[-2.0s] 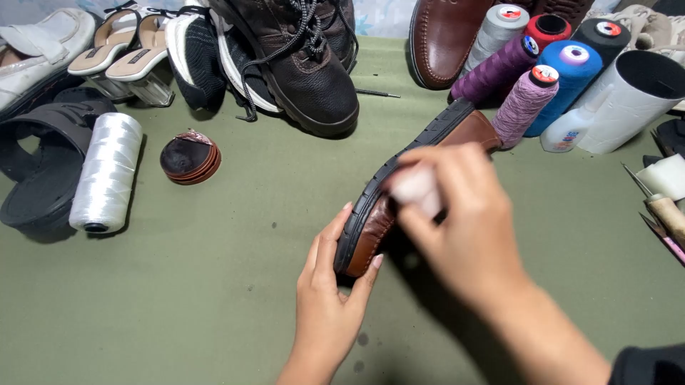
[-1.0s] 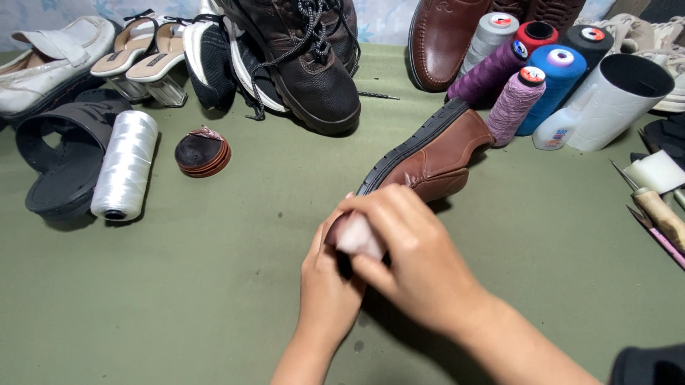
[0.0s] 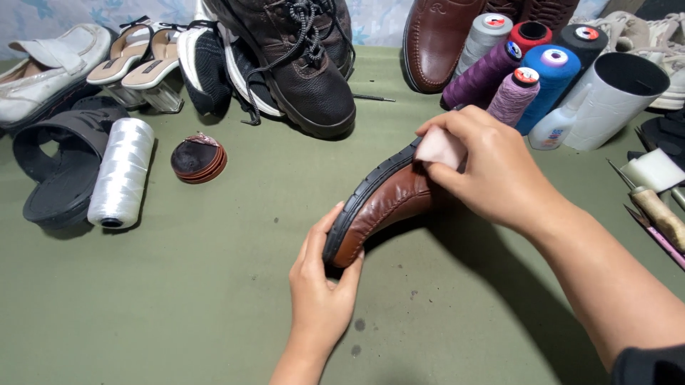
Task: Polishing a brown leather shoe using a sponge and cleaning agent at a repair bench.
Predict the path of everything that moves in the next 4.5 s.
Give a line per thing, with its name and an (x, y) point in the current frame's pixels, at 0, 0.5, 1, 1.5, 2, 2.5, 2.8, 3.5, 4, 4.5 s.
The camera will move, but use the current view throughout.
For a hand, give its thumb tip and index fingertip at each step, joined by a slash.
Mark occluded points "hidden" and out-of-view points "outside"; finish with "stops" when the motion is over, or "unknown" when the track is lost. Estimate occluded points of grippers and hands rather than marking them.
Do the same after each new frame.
polish-stained white sponge: (439, 149) (440, 148) (439, 148) (439, 148) (438, 150) (542, 126) (531, 168) (448, 187) (414, 209) (406, 216)
left hand: (356, 252)/(342, 207) (352, 254)/(340, 209) (353, 255)/(341, 209) (353, 256)/(341, 209) (352, 256)/(340, 209) (349, 233)/(343, 212) (356, 220)/(348, 200) (363, 225)/(358, 211) (364, 229)/(360, 219) (360, 235)/(360, 230)
right hand: (439, 165)/(420, 135) (436, 162)/(424, 136) (436, 164)/(425, 138) (435, 165)/(425, 140) (435, 167)/(425, 141) (524, 129)/(545, 105) (498, 176)/(518, 151) (436, 193)/(448, 161) (411, 217)/(420, 179) (402, 229)/(404, 188)

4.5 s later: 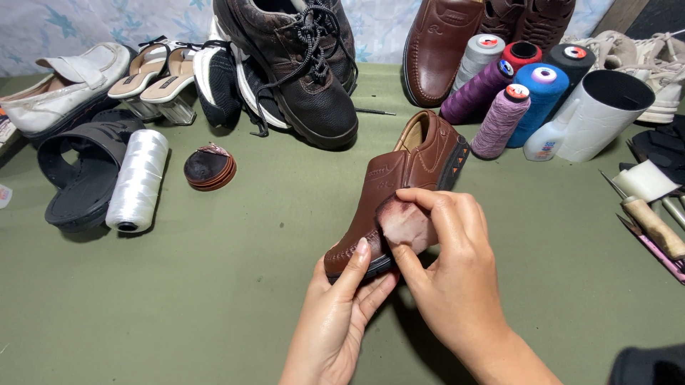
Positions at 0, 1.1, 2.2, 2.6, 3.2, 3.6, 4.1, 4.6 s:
polish-stained white sponge: (406, 222) (396, 232) (450, 191) (363, 273) (366, 261) (401, 240) (420, 219) (420, 215)
left hand: (362, 240)/(362, 236) (361, 242)/(364, 238) (334, 234)/(357, 235) (321, 234)/(360, 237) (329, 232)/(361, 231) (347, 236)/(364, 231) (353, 243)/(362, 235) (354, 246)/(364, 237)
right hand: (402, 234)/(403, 196) (390, 251)/(388, 206) (420, 231)/(416, 194) (360, 292)/(355, 247) (354, 282)/(356, 232) (397, 256)/(390, 212) (420, 229)/(410, 194) (425, 220)/(415, 190)

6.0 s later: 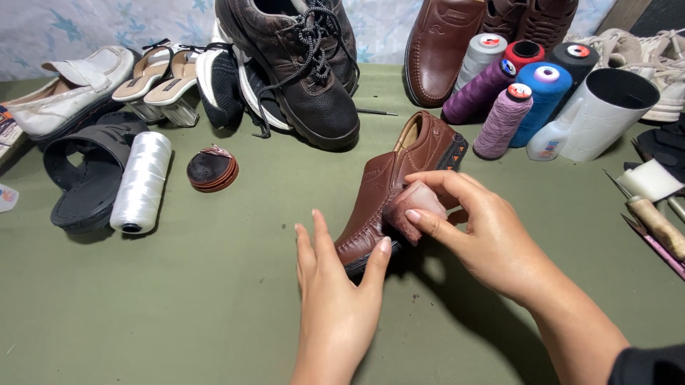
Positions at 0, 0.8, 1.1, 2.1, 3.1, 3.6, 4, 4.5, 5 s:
brown leather loafer: (395, 190) (396, 188) (403, 193) (421, 198) (403, 210) stops
polish-stained white sponge: (413, 210) (412, 215) (413, 224) (418, 223) (522, 185) (434, 225) (455, 206) (549, 178) (413, 223)
left hand: (384, 244)/(315, 213) (388, 245)/(325, 216) (383, 253)/(332, 217) (406, 267)/(379, 198) (356, 261)/(377, 190) (355, 264)/(377, 192) (355, 263)/(378, 192) (352, 262)/(379, 193) (359, 266)/(380, 194)
right hand: (414, 214)/(406, 184) (402, 233)/(403, 197) (400, 242)/(406, 206) (412, 238)/(420, 217) (506, 195)/(532, 183) (416, 238)/(443, 204) (443, 221)/(465, 194) (526, 175)/(565, 169) (388, 235)/(415, 213)

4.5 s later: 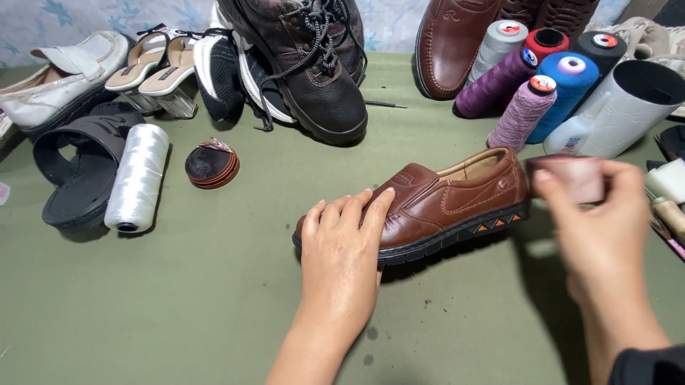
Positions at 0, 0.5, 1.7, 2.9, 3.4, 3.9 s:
brown leather loafer: (415, 210) (414, 208) (414, 214) (427, 238) (395, 199) (389, 204)
polish-stained white sponge: (567, 179) (422, 226) (498, 210) (504, 232) (411, 250) (420, 258)
left hand: (356, 263)/(386, 193) (363, 268)/(387, 194) (368, 273)/(388, 199) (405, 309)/(355, 236) (399, 253)/(341, 222) (365, 270)/(335, 254)
right hand: (542, 174)/(585, 169) (395, 238)/(424, 215) (481, 222)/(514, 205) (488, 226)/(498, 225) (401, 253)/(407, 235) (415, 260)/(414, 239)

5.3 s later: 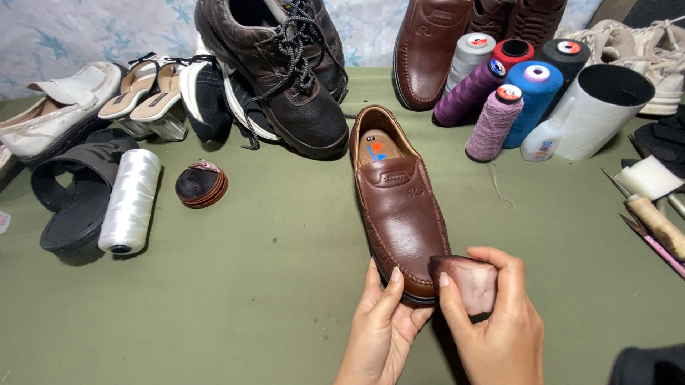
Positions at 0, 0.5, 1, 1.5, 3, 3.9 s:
polish-stained white sponge: (464, 283) (444, 293) (460, 277) (444, 287) (454, 282) (439, 286)
right hand: (447, 282)/(474, 255) (425, 293)/(445, 269) (446, 274)/(462, 257) (427, 284)/(443, 262) (438, 280)/(456, 262) (422, 285)/(428, 266)

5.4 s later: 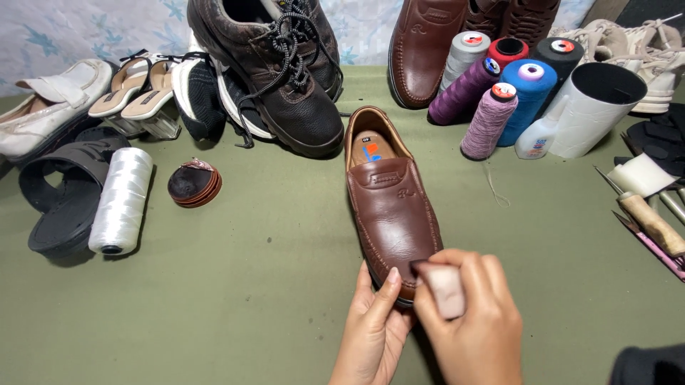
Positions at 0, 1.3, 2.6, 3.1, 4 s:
brown leather loafer: (391, 204) (392, 205) (406, 211) stops
polish-stained white sponge: (440, 288) (426, 249) (413, 167) (430, 259) (418, 208)
left hand: (396, 272)/(393, 244) (398, 281)/(386, 239) (413, 294)/(396, 240) (406, 295)/(396, 242) (406, 296)/(394, 239)
right hand: (423, 281)/(430, 262) (408, 260)/(429, 223) (416, 187)/(408, 154) (431, 277)/(416, 251) (409, 225)/(407, 197)

